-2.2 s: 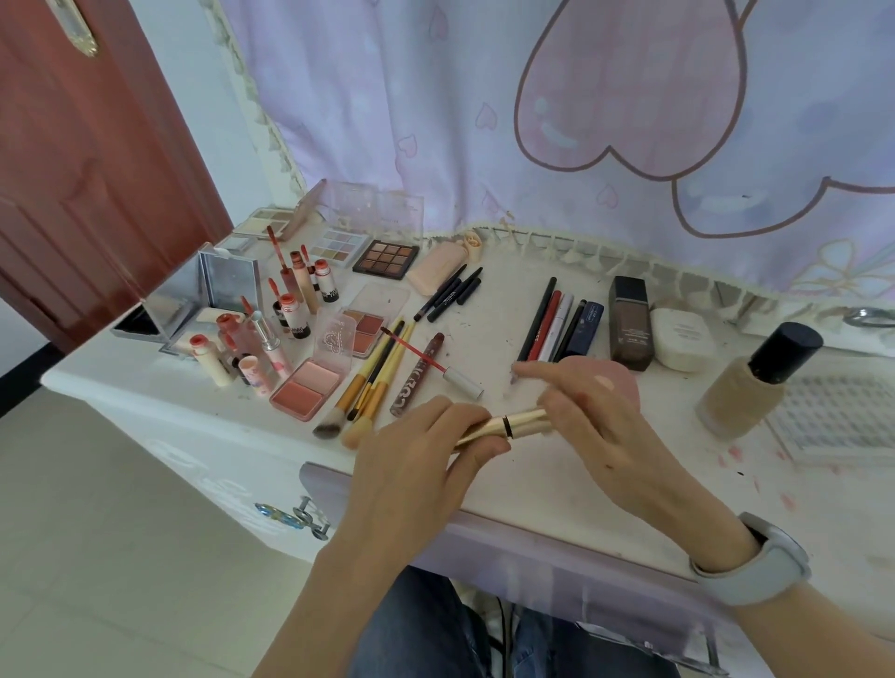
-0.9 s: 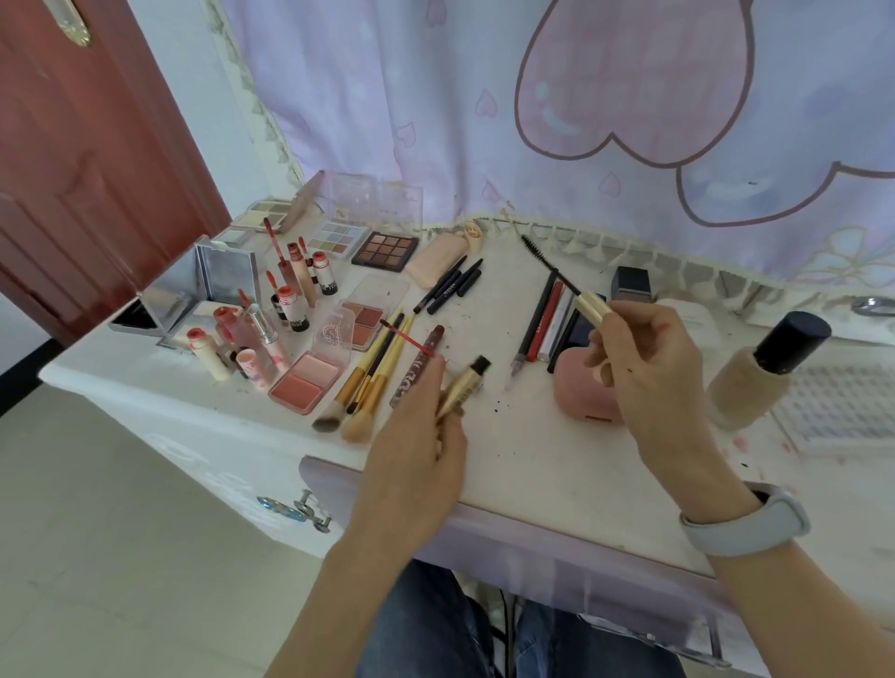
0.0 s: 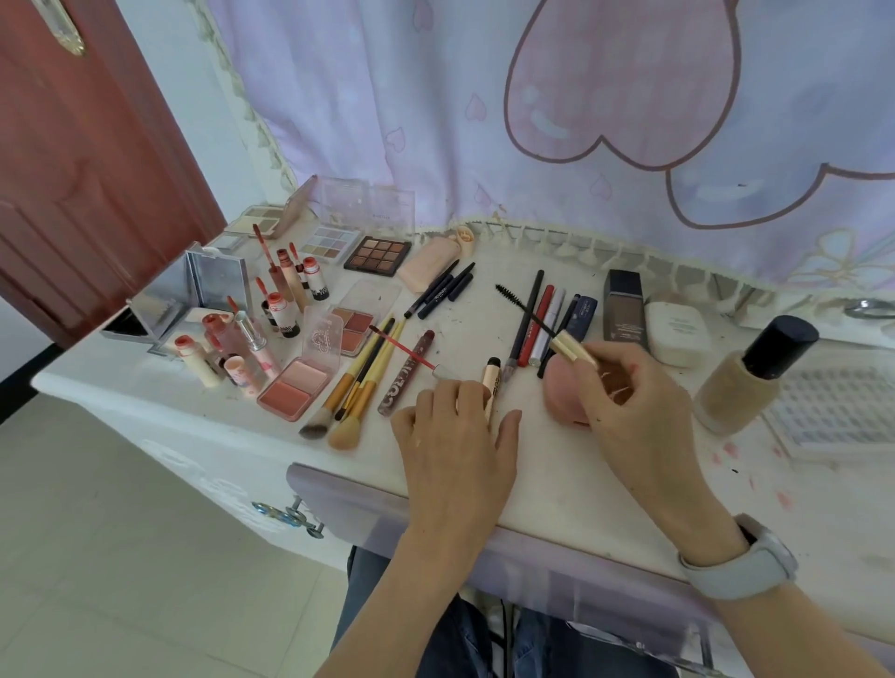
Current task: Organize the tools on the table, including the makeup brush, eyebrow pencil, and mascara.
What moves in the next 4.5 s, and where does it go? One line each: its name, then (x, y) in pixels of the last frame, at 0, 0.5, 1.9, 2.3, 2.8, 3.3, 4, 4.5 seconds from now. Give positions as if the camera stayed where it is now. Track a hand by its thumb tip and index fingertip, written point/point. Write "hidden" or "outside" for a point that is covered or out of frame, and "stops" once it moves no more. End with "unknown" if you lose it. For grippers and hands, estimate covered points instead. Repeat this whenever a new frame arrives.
gold mascara tube: (489, 387) (472, 395) (473, 397) (460, 399) (456, 390) stops
gold mascara wand: (558, 338) (496, 398) (515, 392) (487, 390) (477, 396) stops
black eyebrow pencil: (527, 315) (527, 315) (527, 315) (527, 315) (527, 315) (519, 314) (496, 318) (537, 252)
clear pencil cap: (508, 369) (508, 369) (508, 369) (508, 369) (508, 369) hidden hidden (612, 253)
left hand: (507, 409)/(483, 405) (482, 414)/(461, 427) (473, 423)/(456, 430) (461, 423)/(440, 436) (483, 430)/(472, 399) (478, 430)/(471, 401) (476, 432)/(469, 403) (476, 426)/(465, 382)
right hand: (572, 358)/(571, 343) (507, 417)/(516, 413) (508, 402)/(516, 394) (482, 411)/(489, 414) (518, 350)/(507, 335) (500, 382)/(487, 356) (497, 379)/(500, 376) (609, 248)/(607, 238)

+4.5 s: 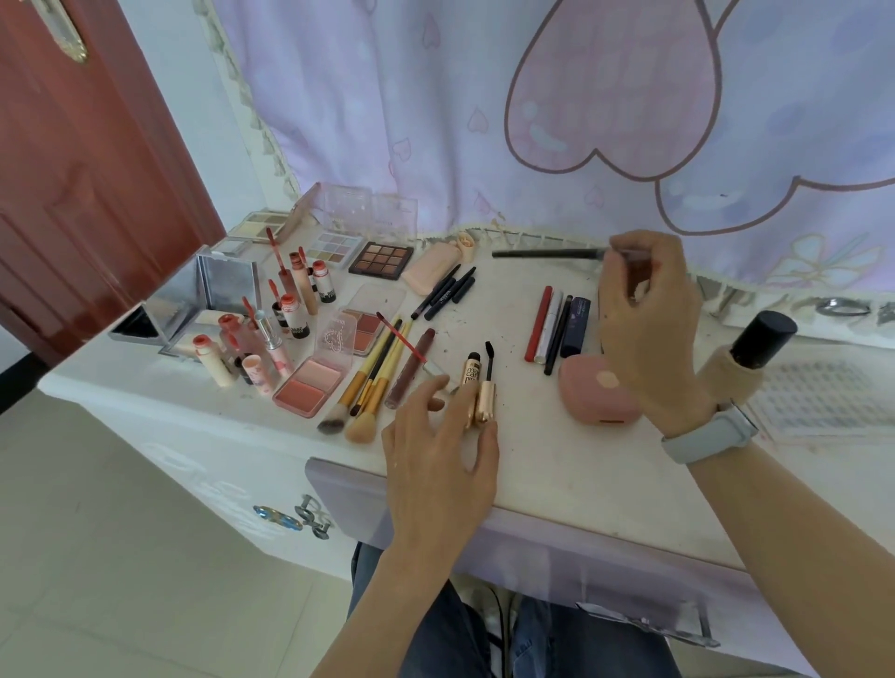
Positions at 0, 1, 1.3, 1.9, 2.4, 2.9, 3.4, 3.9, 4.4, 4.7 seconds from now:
black eyebrow pencil: (548, 253) (453, 291) (475, 257) (490, 265) (489, 262) (469, 294) stops
clear pencil cap: (615, 254) (579, 198) hidden hidden hidden hidden hidden hidden hidden (488, 292)
red makeup pencil: (538, 323) (538, 323) (538, 323) (538, 323) (538, 323) (538, 323) (538, 323) (534, 243) (553, 145) (489, 152)
left hand: (489, 418)/(476, 377) (424, 316)/(461, 336) (442, 303)/(466, 284) (464, 300)/(468, 297) (524, 308)/(515, 299) (526, 317)/(528, 305) (492, 278)/(479, 258) (513, 266)/(508, 255) (506, 241)/(518, 262) (465, 218)/(481, 215)
right hand: (611, 251)/(609, 241) (594, 179)/(576, 185) (544, 218)/(537, 221) (528, 266)/(513, 263) (539, 293)/(544, 287) (547, 291)/(541, 285) (538, 283)/(538, 276) (539, 219)/(542, 212) (529, 193)/(519, 187) (504, 250)/(499, 247)

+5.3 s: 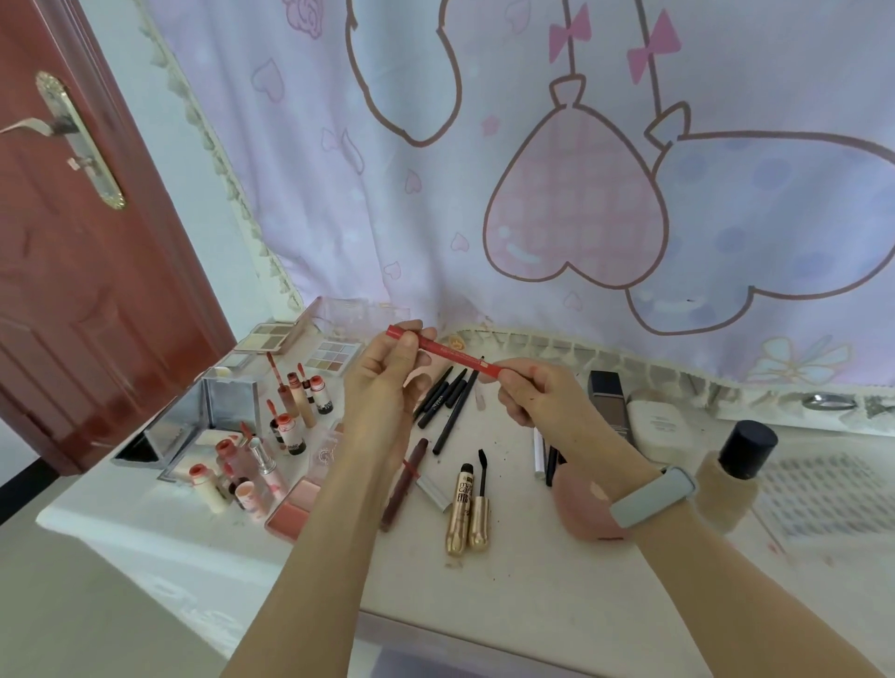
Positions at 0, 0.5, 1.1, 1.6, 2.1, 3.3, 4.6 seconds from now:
red makeup pencil: (450, 354) (514, 351) (475, 394) (476, 404) stops
red pencil cap: (399, 333) (382, 324) (429, 370) (504, 384) (494, 394) stops
silver mascara tube: (540, 457) (540, 457) (540, 457) (540, 457) (540, 457) (463, 417) (431, 420)
silver mascara wand: (536, 407) (536, 407) (536, 407) (536, 407) hidden (512, 402) (514, 392)
left hand: (414, 336)/(427, 327) (397, 322)/(403, 327) (434, 370)/(441, 376) (505, 379)/(490, 393) (497, 388)/(480, 388) (473, 408)/(473, 416) (417, 405)/(423, 455)
right hand: (501, 369)/(478, 376) (535, 349)/(521, 328) (491, 398)/(484, 398) (564, 367)/(551, 357) (516, 399)/(528, 383) (507, 355)/(501, 374) (537, 388)/(527, 383)

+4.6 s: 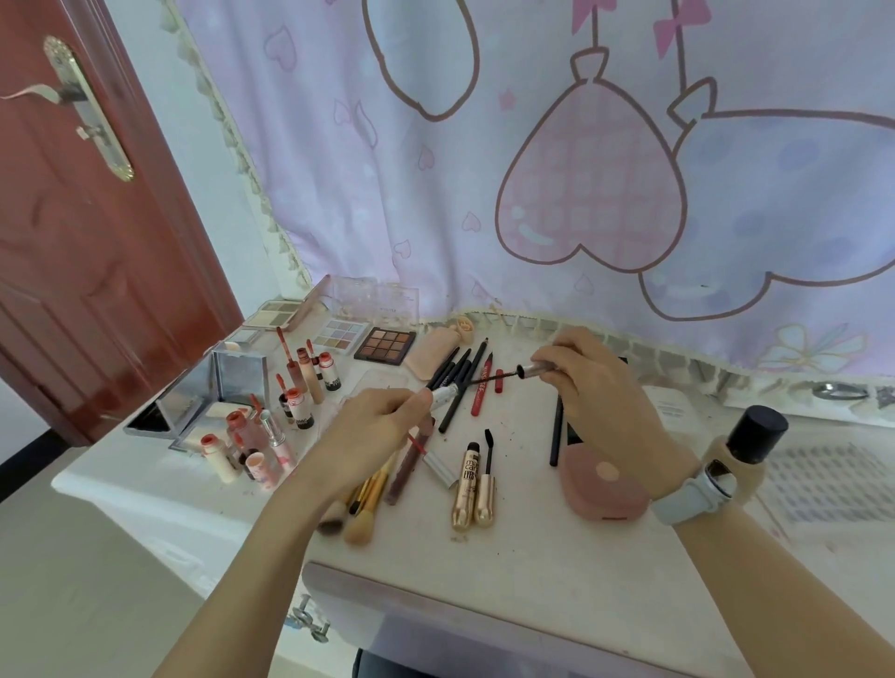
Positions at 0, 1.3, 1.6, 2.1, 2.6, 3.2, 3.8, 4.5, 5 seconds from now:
silver mascara tube: (441, 397) (509, 440) stops
silver mascara wand: (523, 372) (536, 444) stops
slim black eyeliner pen: (557, 431) (557, 431) (557, 431) (557, 431) (550, 423) (487, 119) outside (579, 217) (557, 293)
left hand: (426, 382)/(431, 432) (518, 444)/(516, 443) (521, 446)/(518, 443) (510, 452)/(503, 411) (476, 426)/(475, 385) (485, 240)/(483, 224) (561, 148)/(550, 186) (528, 259)/(524, 265) (451, 321)/(466, 305)
right hand: (547, 369)/(536, 364) (529, 449)/(526, 435) (535, 454)/(525, 430) (552, 373)/(552, 362) (558, 373)/(555, 375) (517, 178)/(509, 185) (600, 136)/(591, 130) (577, 248)/(564, 260) (590, 338)/(603, 359)

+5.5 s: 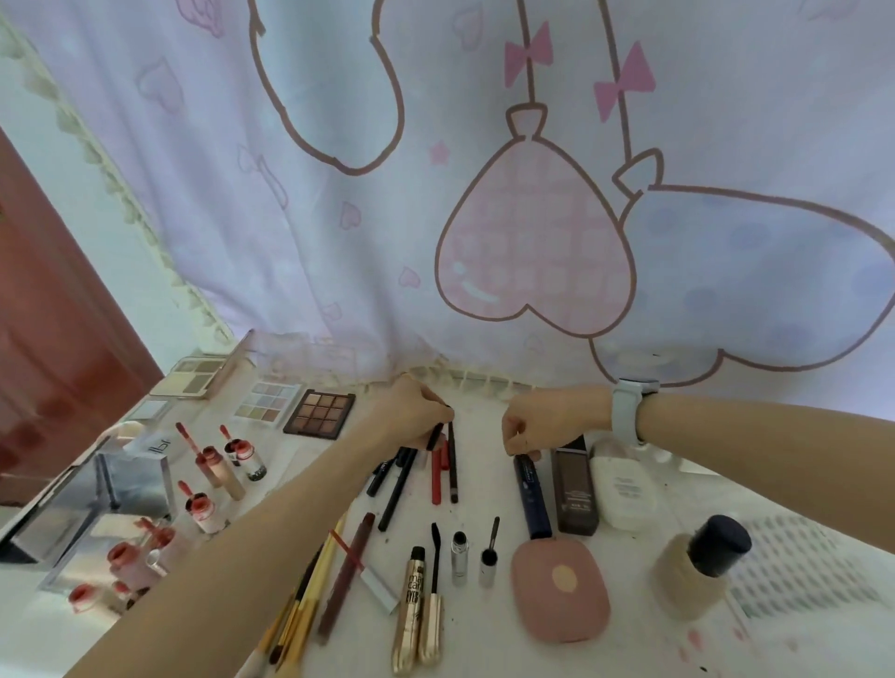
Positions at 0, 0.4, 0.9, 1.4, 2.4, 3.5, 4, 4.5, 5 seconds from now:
black eyeliner cap: (435, 436) (469, 467) stops
navy lipstick tube: (534, 509) (534, 509) (534, 509) (484, 368) (453, 425) (463, 490) (461, 502) stops
navy lipstick cap: (524, 470) (524, 470) (531, 473) (514, 352) (532, 393) (505, 471) (498, 510) stops
black square bottle cap: (571, 443) (571, 443) (571, 443) (571, 443) (571, 443) (571, 443) (571, 443) (569, 410) (567, 374)
left hand: (450, 413)/(444, 417) (476, 431)/(464, 427) (482, 431)/(461, 409) (497, 371)/(493, 361) (464, 440)/(468, 421) (473, 507)/(468, 474) (465, 522)/(472, 490) (442, 491)/(455, 446) (431, 401)/(434, 381)
right hand: (501, 443)/(512, 455) (509, 444)/(550, 446) (506, 445)/(544, 441) (503, 329)/(527, 357) (535, 389)/(532, 388) (507, 471)/(488, 447) (499, 520)/(490, 495) (526, 430)/(530, 416) (547, 429)/(551, 427)

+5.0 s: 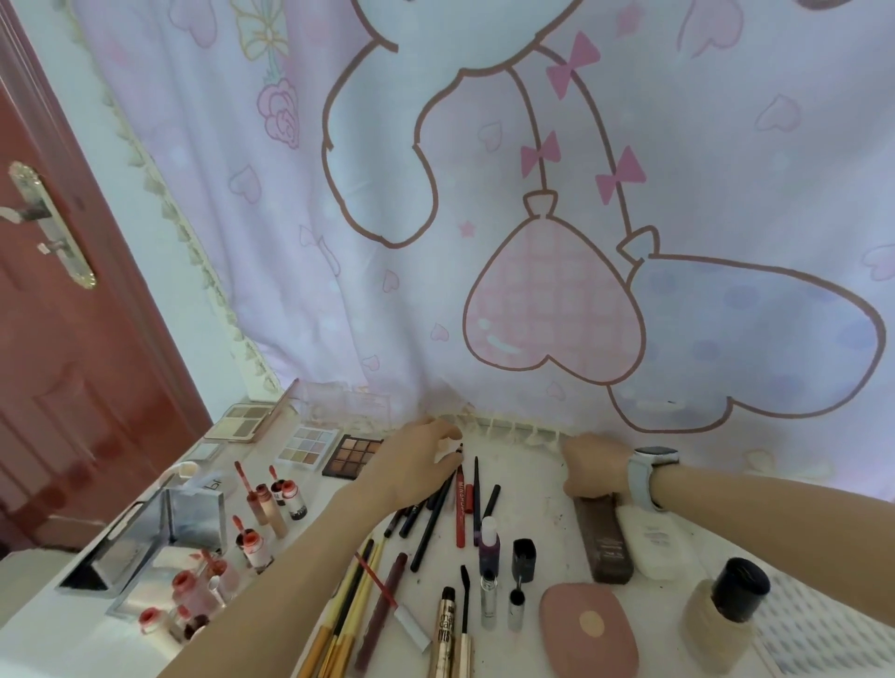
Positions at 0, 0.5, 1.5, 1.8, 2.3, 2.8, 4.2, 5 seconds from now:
brown square foundation bottle: (604, 538) (564, 436) (522, 379) (517, 388) (469, 412) (504, 432) (518, 447) hidden
black square bottle cap: (587, 417) (584, 384) (547, 356) (545, 365) (569, 369) (558, 441) (541, 460) hidden
white cosmetic bottle: (654, 542) (654, 542) (654, 542) (654, 542) (654, 542) (654, 542) (659, 546) (614, 413)
left hand: (460, 445)/(462, 427) (543, 413)/(532, 385) (545, 378)/(526, 374) (549, 387)/(533, 377) (485, 381)/(487, 380) (507, 431)/(513, 407) (496, 421)/(487, 382) (626, 427)/(587, 382)
right hand: (571, 475)/(575, 474) (567, 383)/(569, 388) (533, 334)/(531, 331) (534, 345)/(529, 345) (559, 353)/(570, 353) (551, 442)/(560, 437) (605, 542)/(617, 506) (601, 355)/(617, 397)

